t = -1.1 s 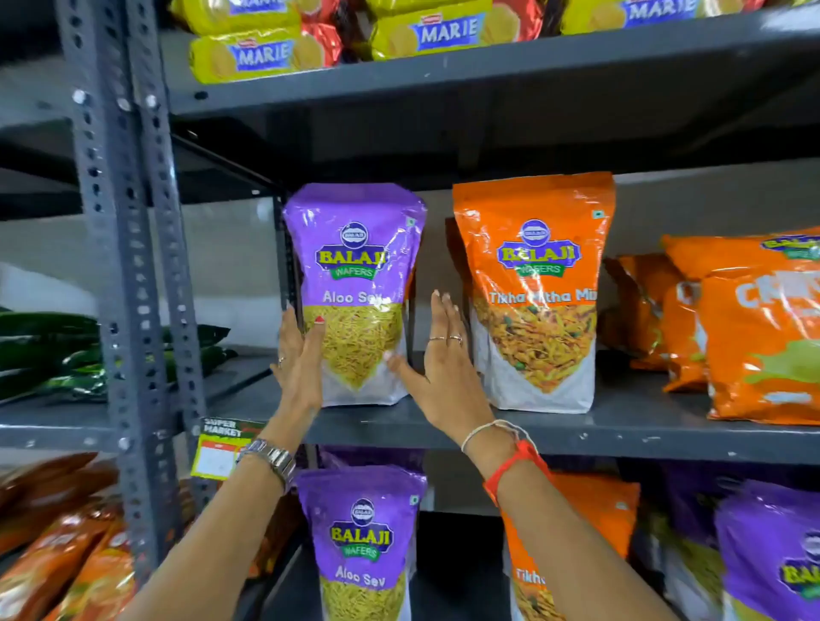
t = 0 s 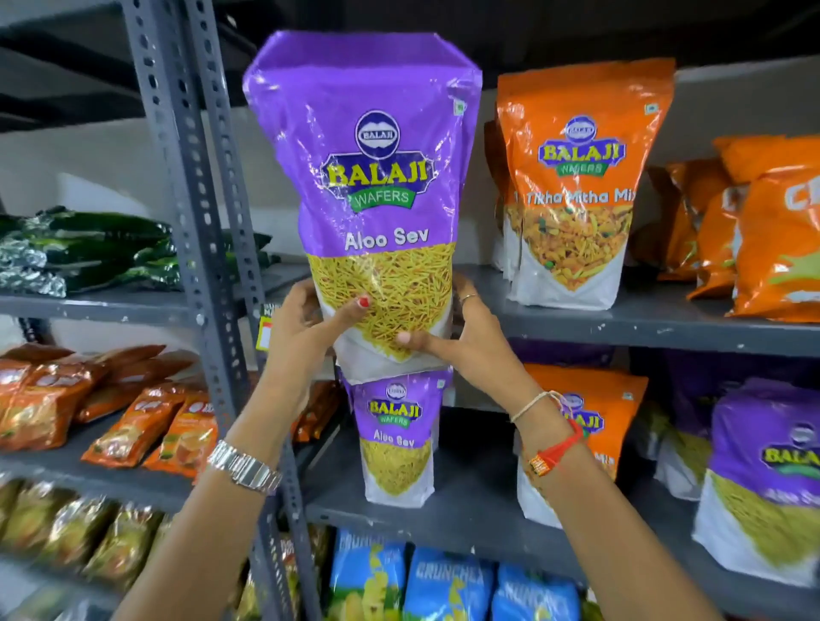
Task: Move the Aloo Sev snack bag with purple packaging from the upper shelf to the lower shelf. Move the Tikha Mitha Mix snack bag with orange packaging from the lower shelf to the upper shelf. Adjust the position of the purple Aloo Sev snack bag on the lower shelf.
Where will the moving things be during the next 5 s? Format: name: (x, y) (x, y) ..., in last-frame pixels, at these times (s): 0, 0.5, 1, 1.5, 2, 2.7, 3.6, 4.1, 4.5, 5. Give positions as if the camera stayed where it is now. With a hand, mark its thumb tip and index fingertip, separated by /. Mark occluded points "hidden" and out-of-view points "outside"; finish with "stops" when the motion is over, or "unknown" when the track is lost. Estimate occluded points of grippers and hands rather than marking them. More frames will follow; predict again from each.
purple Aloo Sev snack bag: (375, 211) (423, 414) (462, 436) stops
orange Tikha Mitha Mix snack bag: (583, 442) (583, 442) (583, 442) (583, 442) (566, 430) (566, 427) (404, 158) (390, 192) (429, 274) (429, 274)
left hand: (371, 305)/(347, 286) (435, 507)/(402, 465) (476, 498)/(441, 479) (489, 493)/(457, 470) (576, 474)/(528, 442) (552, 503)/(525, 464) (396, 227)/(375, 210) (380, 242)/(360, 221) (373, 242)/(341, 226) (411, 418)/(408, 407)
right hand: (397, 339)/(427, 281) (455, 521)/(463, 455) (480, 517)/(491, 468) (538, 496)/(560, 473) (560, 496)/(604, 473) (571, 517)/(604, 486) (413, 241)/(448, 225) (391, 248)/(420, 242) (418, 255)/(453, 229) (485, 433)/(511, 422)

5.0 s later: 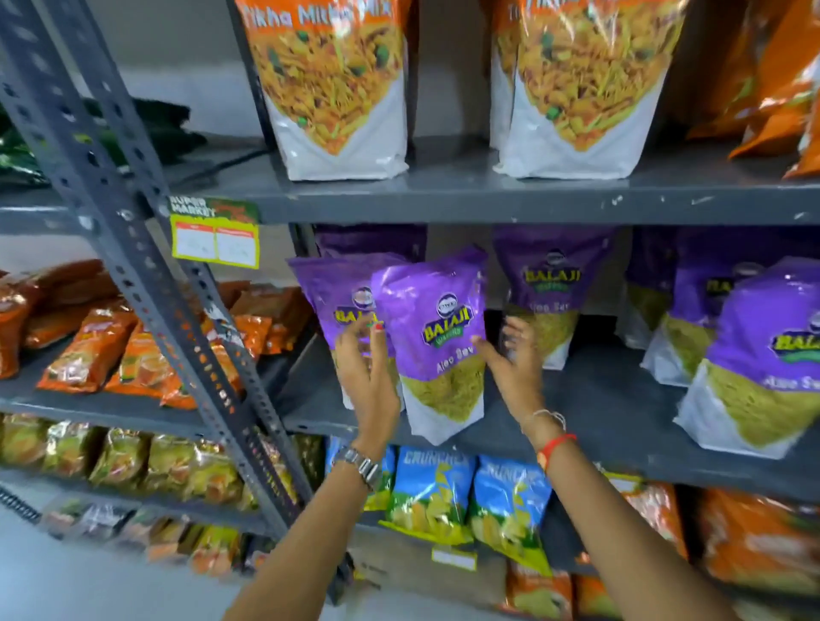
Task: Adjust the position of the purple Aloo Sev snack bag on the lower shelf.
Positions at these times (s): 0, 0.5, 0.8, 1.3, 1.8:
purple Aloo Sev snack bag: (436, 343) (437, 339) (502, 326) (547, 333) (557, 332)
left hand: (376, 331)/(373, 318) (426, 380)/(408, 362) (459, 351)/(474, 347) (515, 349)/(510, 351) (523, 360)/(520, 349)
right hand: (465, 338)/(494, 324) (450, 380)/(465, 358) (497, 364)/(513, 350) (537, 378)/(565, 368) (545, 386)/(580, 369)

